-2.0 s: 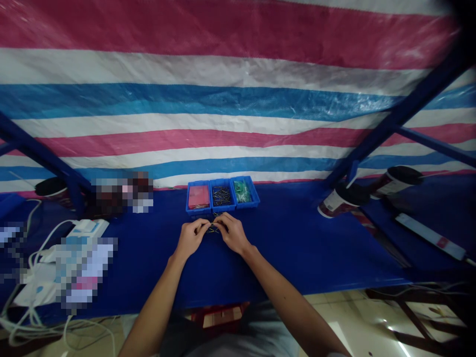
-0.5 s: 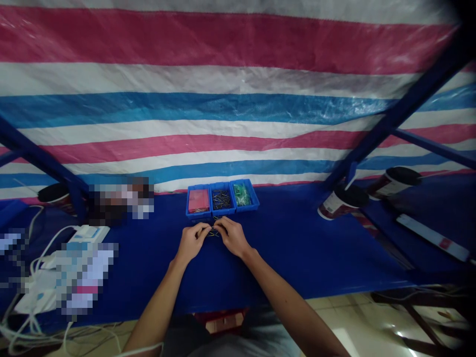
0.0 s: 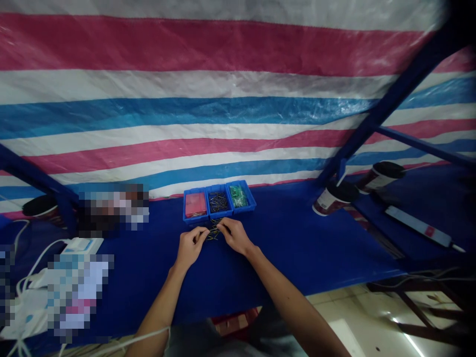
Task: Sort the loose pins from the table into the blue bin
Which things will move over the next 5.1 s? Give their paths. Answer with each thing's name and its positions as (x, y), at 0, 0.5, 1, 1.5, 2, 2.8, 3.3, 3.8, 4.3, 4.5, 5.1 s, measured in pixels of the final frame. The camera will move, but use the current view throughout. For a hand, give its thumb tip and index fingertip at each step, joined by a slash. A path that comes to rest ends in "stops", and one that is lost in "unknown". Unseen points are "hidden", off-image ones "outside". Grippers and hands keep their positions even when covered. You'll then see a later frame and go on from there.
right hand: (220, 225)/(222, 233) (221, 217)/(219, 215) (212, 241)/(211, 239) (211, 241)/(211, 243) (214, 236)/(211, 236) (214, 232)/(210, 231) stops

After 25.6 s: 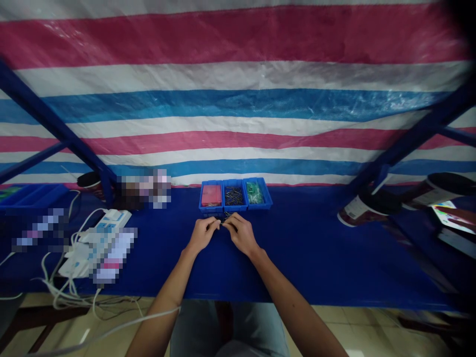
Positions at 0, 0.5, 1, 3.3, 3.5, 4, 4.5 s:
left hand: (219, 221)/(218, 231) (220, 222)/(220, 226) (218, 219)/(218, 225) (212, 222)/(212, 220) (212, 223)/(212, 221) (212, 220)/(212, 221) (226, 219)/(226, 220)

